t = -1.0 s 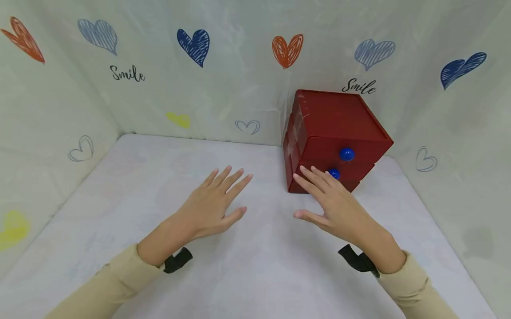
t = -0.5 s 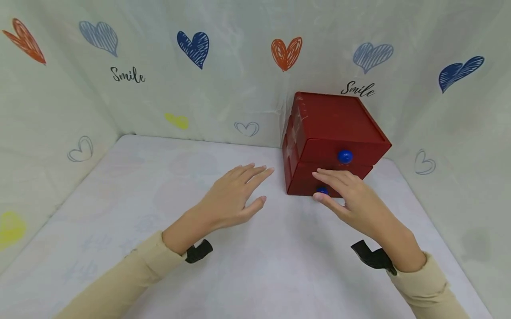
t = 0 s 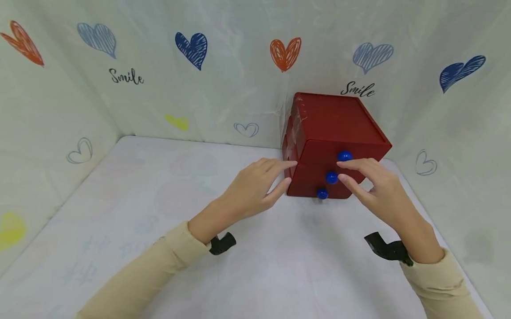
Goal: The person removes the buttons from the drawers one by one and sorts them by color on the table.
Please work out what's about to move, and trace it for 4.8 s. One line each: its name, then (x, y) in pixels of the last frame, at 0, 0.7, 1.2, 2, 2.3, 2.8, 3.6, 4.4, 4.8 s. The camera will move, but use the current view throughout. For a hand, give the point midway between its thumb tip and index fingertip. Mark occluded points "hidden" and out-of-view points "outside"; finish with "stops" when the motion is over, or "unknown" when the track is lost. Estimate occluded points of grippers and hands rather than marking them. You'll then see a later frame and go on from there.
red drawer with blue knob: (344, 152) (344, 152) (344, 152) (344, 154) (345, 154) (345, 154) (348, 161) (352, 168) (354, 172)
left hand: (290, 174) (314, 161) (331, 156) (346, 158) (348, 158) (347, 159) (351, 170) (354, 179) (356, 184)
right hand: (339, 173) (377, 137) (385, 128) (380, 131) stops

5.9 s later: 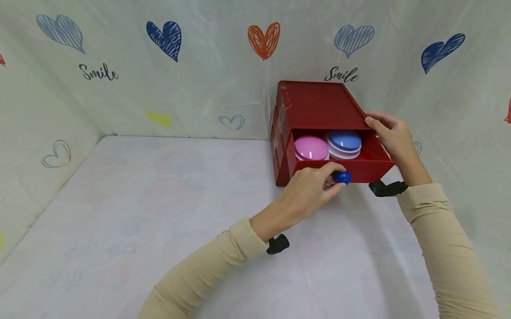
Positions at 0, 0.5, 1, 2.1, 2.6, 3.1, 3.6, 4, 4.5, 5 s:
red drawer with blue knob: (341, 164) (343, 170) (344, 174) stops
pink button with white base: (311, 149) (311, 149) (311, 149) (311, 149) (311, 149) (318, 166) stops
left hand: (344, 181) (348, 193) (350, 199) (349, 198) (338, 173) (328, 167) (322, 173) stops

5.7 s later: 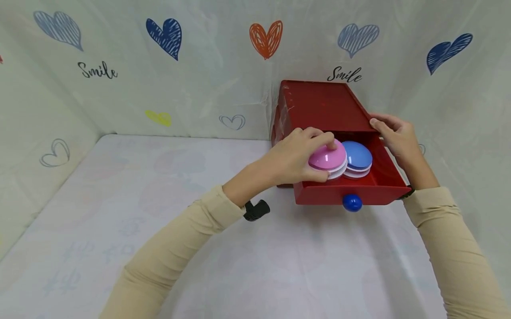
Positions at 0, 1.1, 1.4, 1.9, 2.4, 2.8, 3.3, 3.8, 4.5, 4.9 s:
pink button with white base: (327, 159) (266, 153) (255, 155) (243, 160) (242, 164) (240, 167) stops
left hand: (331, 163) (268, 156) (256, 158) (244, 161) (244, 164) (243, 168) (240, 172) (240, 171) (247, 146) (277, 128)

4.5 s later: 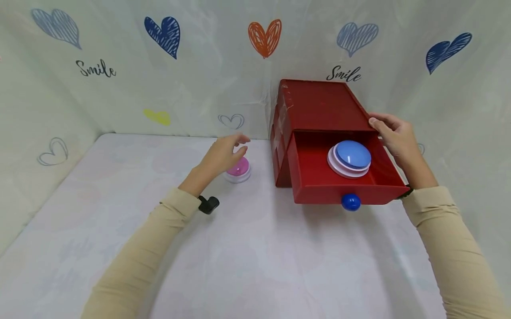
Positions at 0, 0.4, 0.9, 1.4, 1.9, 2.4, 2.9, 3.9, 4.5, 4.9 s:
blue button with white base: (350, 158) (350, 158) (350, 158) (350, 158) (351, 159) (353, 159) (353, 159) (352, 168) (350, 168) (355, 164)
left hand: (245, 145) (275, 127) (317, 140) (337, 152) (348, 157) (358, 162) (358, 166) (356, 172) (353, 171) (354, 167)

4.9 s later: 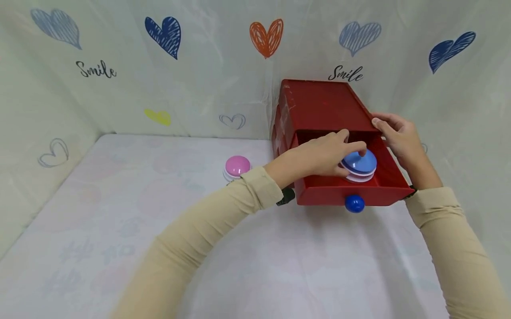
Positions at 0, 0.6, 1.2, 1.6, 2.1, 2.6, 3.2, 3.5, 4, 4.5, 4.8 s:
blue button with white base: (358, 165) (357, 166) (351, 166) (337, 153) (281, 144) (226, 152) (210, 160) (208, 162) (205, 166) (200, 168) (196, 169)
left hand: (356, 168) (362, 172) (357, 169) (341, 155) (283, 147) (226, 154) (209, 160) (207, 162) (204, 166) (199, 169) (195, 171)

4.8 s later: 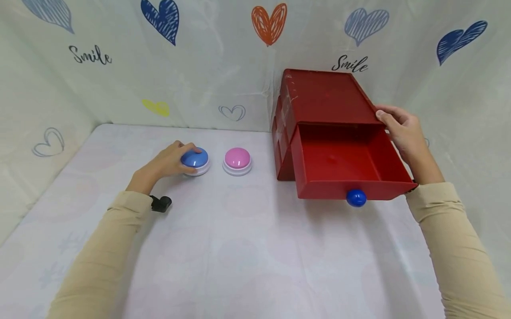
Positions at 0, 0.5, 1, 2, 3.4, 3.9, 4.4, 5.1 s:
left hand: (194, 162) (194, 164) (195, 163) (237, 191) (361, 216) (356, 208) (357, 207) (357, 195)

